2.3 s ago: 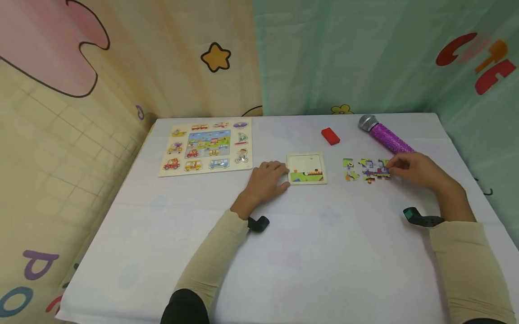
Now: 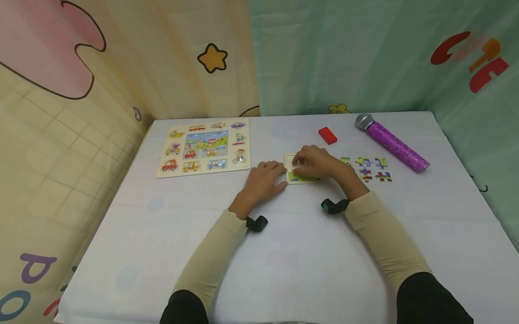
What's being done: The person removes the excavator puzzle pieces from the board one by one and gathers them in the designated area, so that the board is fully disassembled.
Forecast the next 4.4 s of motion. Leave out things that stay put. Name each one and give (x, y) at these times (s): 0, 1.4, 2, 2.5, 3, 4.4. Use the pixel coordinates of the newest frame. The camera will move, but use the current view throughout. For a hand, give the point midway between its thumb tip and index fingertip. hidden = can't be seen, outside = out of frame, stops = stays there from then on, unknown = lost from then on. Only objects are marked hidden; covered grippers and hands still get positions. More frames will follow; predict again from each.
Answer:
green and blue corner puzzle piece: (294, 176) (295, 176) (294, 175) (320, 167) (353, 188) (349, 190)
right hand: (293, 170) (295, 172) (295, 172) (323, 166) (357, 188) (351, 187)

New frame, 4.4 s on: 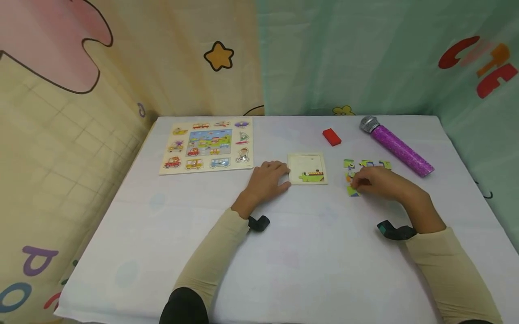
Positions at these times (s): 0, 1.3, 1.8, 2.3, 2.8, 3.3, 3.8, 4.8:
green edge puzzle piece: (308, 177) (307, 178) (307, 177) (307, 175) (359, 176) (375, 192) stops
right hand: (355, 190) (310, 178) (311, 177) (312, 175) (364, 172) (382, 188) (379, 190) (376, 185)

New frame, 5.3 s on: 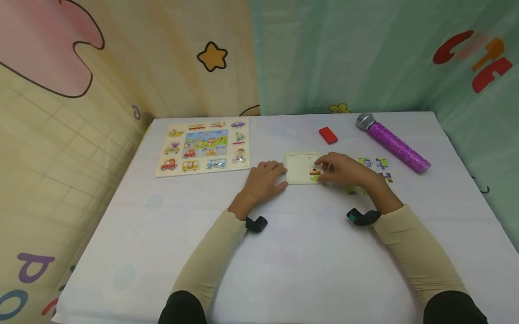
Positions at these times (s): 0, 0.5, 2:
green and red corner puzzle piece: (315, 176) (315, 175) (388, 191)
right hand: (317, 173) (314, 175) (393, 186)

